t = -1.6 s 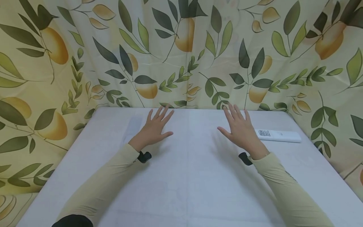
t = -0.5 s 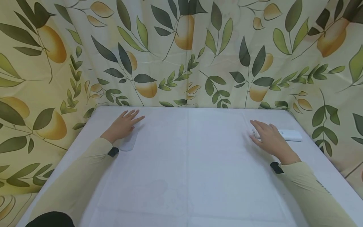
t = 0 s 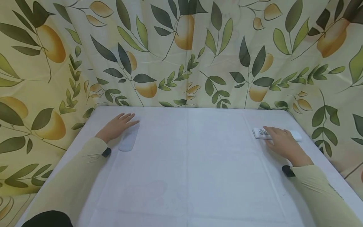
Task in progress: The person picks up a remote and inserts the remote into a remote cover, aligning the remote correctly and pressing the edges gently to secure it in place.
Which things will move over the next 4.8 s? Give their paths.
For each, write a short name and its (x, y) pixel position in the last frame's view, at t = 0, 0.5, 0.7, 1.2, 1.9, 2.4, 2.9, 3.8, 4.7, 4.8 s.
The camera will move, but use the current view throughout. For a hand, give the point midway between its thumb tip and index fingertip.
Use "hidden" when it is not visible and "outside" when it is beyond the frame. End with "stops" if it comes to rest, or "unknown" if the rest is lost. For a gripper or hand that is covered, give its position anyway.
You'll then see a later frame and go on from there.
white remote control: (277, 134) (277, 134) (277, 134) (277, 134) (276, 134) (277, 134) (273, 133) (266, 129) (233, 131) (230, 132)
translucent remote cover: (130, 132) (130, 132) (130, 134) (134, 135) (143, 138) (143, 138) (144, 138) (159, 137) (174, 139) (174, 139)
left hand: (138, 123) (140, 128) (140, 128) (139, 131) (149, 136) (148, 137) (149, 136) (164, 136) (178, 137) (179, 138)
right hand: (271, 134) (276, 134) (276, 133) (276, 134) (275, 134) (275, 135) (272, 134) (261, 128) (229, 131) (226, 132)

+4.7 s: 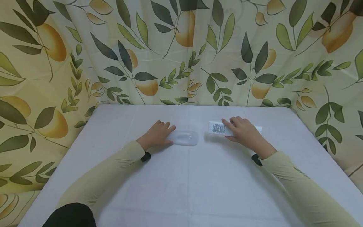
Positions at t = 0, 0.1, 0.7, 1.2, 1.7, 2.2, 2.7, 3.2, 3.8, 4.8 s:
white remote control: (235, 129) (231, 130) (225, 132) (220, 127) (219, 127) (213, 131) (211, 134) (212, 136) (212, 137) (207, 137)
translucent remote cover: (175, 137) (176, 137) (178, 137) (181, 137) (181, 136) (181, 136) (181, 136) (182, 136) (183, 137) (181, 134)
left hand: (180, 136) (180, 136) (183, 136) (185, 135) (186, 134) (185, 135) (187, 134) (192, 132) stops
right hand: (230, 129) (228, 130) (222, 132) (217, 127) (218, 127) (212, 133) (211, 137) stops

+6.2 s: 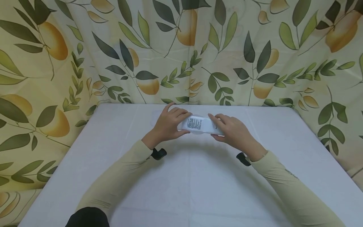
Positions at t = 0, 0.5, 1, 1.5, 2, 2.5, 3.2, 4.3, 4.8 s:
white remote control: (209, 126) (210, 112) (207, 106) (206, 106) (206, 116) (208, 123) stops
translucent remote cover: (179, 122) (177, 98) (173, 79) (171, 78) (176, 106) (179, 115) (178, 122) (179, 121) (178, 117)
left hand: (196, 122) (191, 107) (192, 103) (194, 104) (188, 109) (192, 112) (198, 117) (198, 121) (192, 113)
right hand: (217, 126) (224, 118) (219, 113) (217, 113) (221, 118) (223, 122) (223, 123) (221, 129) (221, 125)

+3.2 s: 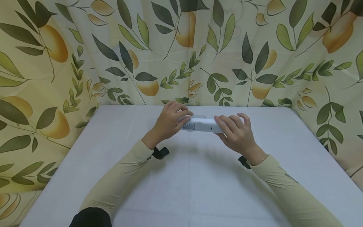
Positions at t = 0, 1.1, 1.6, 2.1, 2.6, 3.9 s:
left hand: (197, 117) (197, 121) (191, 113) (188, 113) (190, 115) (198, 118)

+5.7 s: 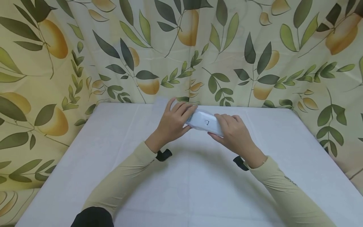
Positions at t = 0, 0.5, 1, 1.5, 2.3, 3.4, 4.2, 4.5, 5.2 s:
white remote control: (204, 122) (212, 103) (203, 106) (203, 105) (201, 111) (200, 130) (207, 107) (201, 107) (203, 101)
translucent remote cover: (182, 114) (192, 85) (185, 85) (189, 90) (187, 101) (184, 124) (192, 96) (186, 95) (191, 87)
left hand: (200, 115) (197, 110) (196, 108) (200, 113) (197, 114) (203, 120) (201, 116) (199, 114) (195, 108)
right hand: (219, 125) (225, 113) (217, 115) (216, 116) (218, 118) (214, 131) (225, 116) (218, 118) (219, 114)

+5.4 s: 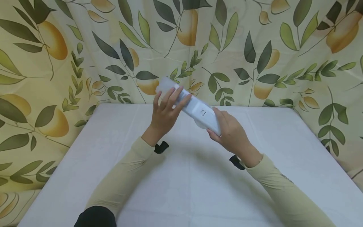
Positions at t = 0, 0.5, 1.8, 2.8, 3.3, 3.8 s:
white remote control: (200, 110) (198, 116) (199, 119) (200, 102) (198, 104) (199, 110)
translucent remote cover: (184, 101) (185, 108) (188, 117) (196, 94) (194, 95) (197, 104)
left hand: (190, 100) (187, 102) (196, 114) (192, 99) (194, 108) (196, 112)
right hand: (217, 119) (216, 123) (225, 121) (218, 121) (211, 124) (212, 127)

